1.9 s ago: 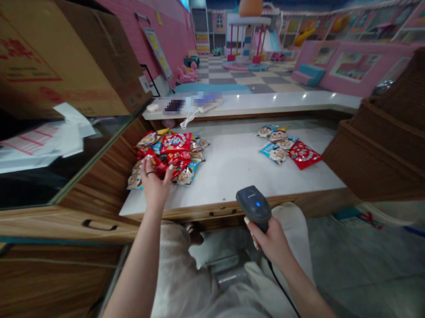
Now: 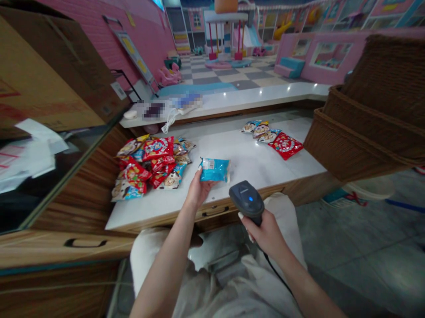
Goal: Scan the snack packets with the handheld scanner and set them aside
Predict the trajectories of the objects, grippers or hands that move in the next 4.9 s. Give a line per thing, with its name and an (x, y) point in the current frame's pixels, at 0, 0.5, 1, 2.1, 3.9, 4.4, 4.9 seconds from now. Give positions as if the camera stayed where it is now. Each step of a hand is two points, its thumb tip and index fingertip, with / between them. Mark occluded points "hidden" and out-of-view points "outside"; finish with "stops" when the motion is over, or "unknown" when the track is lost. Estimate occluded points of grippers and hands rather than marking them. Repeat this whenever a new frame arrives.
gray handheld barcode scanner: (246, 199) hidden hidden (254, 196) (244, 189) (241, 189) (248, 191)
blue and white snack packet: (214, 170) (217, 172) (217, 173) (200, 157) stops
left hand: (204, 165)/(209, 167) (211, 169)/(210, 167) (212, 170)/(211, 168) (202, 168)/(209, 159) unknown

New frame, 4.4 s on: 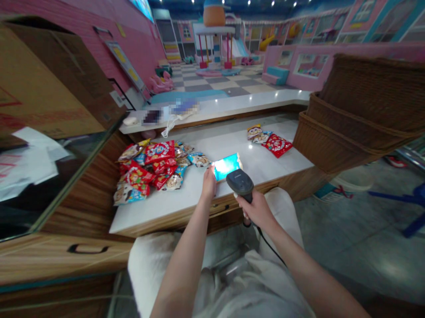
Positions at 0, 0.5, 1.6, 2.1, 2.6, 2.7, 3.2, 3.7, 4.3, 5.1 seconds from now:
gray handheld barcode scanner: (240, 184) (247, 186) (277, 178) (274, 178) (267, 185) (264, 188) (260, 195) (250, 197) (234, 194) (235, 195)
yellow snack packet: (254, 133) (254, 133) (255, 127) (246, 140) (233, 157) (231, 160) (234, 179) (220, 170) stops
blue and white snack packet: (262, 138) (262, 138) (266, 132) (257, 148) (253, 160) stops
right hand: (236, 196)/(241, 200) (243, 199)/(248, 203) (270, 185)/(276, 195) (268, 188)/(272, 196) (262, 199)/(266, 206) (261, 201)/(265, 207) (255, 210)/(259, 216) (245, 212)/(249, 215) (231, 209)/(233, 212) (231, 211)/(233, 213)

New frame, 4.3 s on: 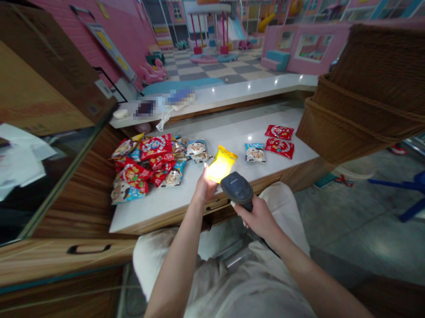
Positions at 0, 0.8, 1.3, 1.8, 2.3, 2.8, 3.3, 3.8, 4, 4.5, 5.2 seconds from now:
gray handheld barcode scanner: (237, 189) (238, 190) (237, 190) (244, 188) (250, 187) (267, 184) (269, 184) (256, 187) (254, 186) (251, 185) (257, 184)
yellow snack packet: (221, 165) (222, 165) (221, 165) (221, 164) (192, 137) stops
blue and white snack packet: (255, 153) (255, 153) (255, 153) (255, 153) (255, 153) (255, 153) (245, 147) (228, 161) (229, 163) (230, 164) (191, 130)
left hand: (206, 163)/(219, 160) (219, 167)/(217, 162) (213, 163)/(217, 162) (213, 165)/(216, 162) (205, 144)/(200, 138) (251, 159)/(249, 145) (244, 151)/(241, 146) (220, 158)/(218, 161) (222, 158)/(220, 162) (223, 159)/(223, 161) (196, 141)/(193, 130)

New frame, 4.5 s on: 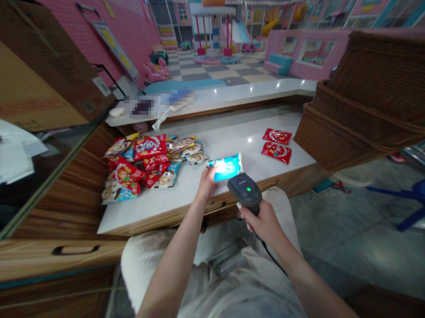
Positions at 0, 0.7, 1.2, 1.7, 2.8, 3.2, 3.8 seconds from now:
gray handheld barcode scanner: (245, 191) (251, 190) (263, 189) (287, 186) (245, 191) stops
blue and white snack packet: (226, 168) (187, 132) (175, 143) stops
red snack packet: (276, 153) (276, 153) (276, 153) (278, 151) (222, 162) stops
left hand: (219, 162)/(218, 164) (191, 143)/(189, 132) (222, 149)/(222, 136) (280, 160)/(282, 150) (213, 156)/(221, 157) (212, 157)/(222, 158) (223, 163)/(220, 160)
right hand: (240, 208)/(243, 212) (244, 206)/(248, 212) (257, 204)/(261, 210) (277, 198)/(283, 207) (241, 207)/(245, 211) stops

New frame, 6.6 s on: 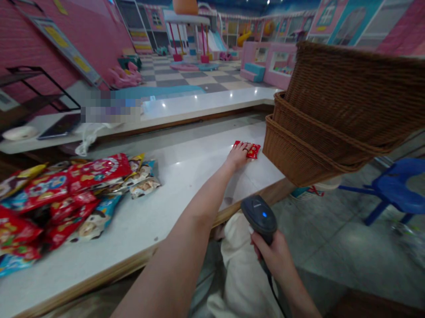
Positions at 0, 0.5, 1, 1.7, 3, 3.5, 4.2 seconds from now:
gray handheld barcode scanner: (259, 216) (239, 226) (195, 245) (187, 241) (193, 264) stops
red snack packet: (247, 149) (204, 169) (162, 201) (159, 206) (72, 259) (72, 259) (130, 218)
left hand: (255, 159)/(254, 146) (199, 164)/(205, 165) (149, 195)/(158, 195) (156, 204)/(159, 200) (61, 310)/(71, 298) (70, 293)/(51, 291) (125, 233)/(137, 210)
right hand: (247, 230)/(255, 242) (227, 248)/(237, 258) (186, 276)/(194, 278) (175, 272)/(187, 274) (174, 301)/(193, 297) (176, 298)/(196, 301) (179, 298)/(195, 301)

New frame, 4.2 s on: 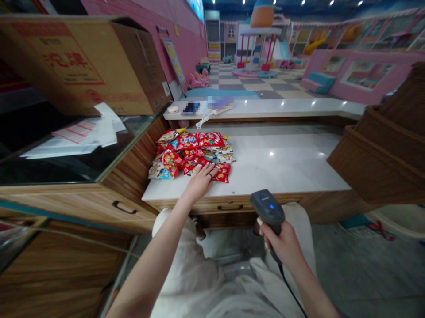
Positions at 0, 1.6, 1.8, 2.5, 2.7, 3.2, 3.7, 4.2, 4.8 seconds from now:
gray handheld barcode scanner: (267, 208) (250, 193) (254, 194) (283, 198) (276, 198) (267, 198) (261, 199) (242, 200) (240, 199)
red snack packet: (210, 140) (210, 140) (210, 140) (210, 140) (210, 140) (213, 140) (224, 167) (224, 170) (225, 171)
red snack packet: (216, 171) (226, 174) (226, 173) (274, 159) stops
left hand: (211, 180)/(219, 169) (226, 175)/(222, 172) (226, 173)/(222, 170) (276, 169)/(277, 158) (248, 157)/(256, 143) (218, 147)/(215, 139) (220, 158)/(221, 164) (222, 165)/(221, 167) (220, 165)/(223, 168)
right hand: (257, 222)/(263, 232) (245, 206)/(251, 217) (250, 210)/(255, 219) (274, 211)/(277, 221) (267, 212)/(272, 221) (259, 212)/(264, 221) (254, 213)/(256, 220) (239, 215)/(243, 219) (236, 214)/(239, 219)

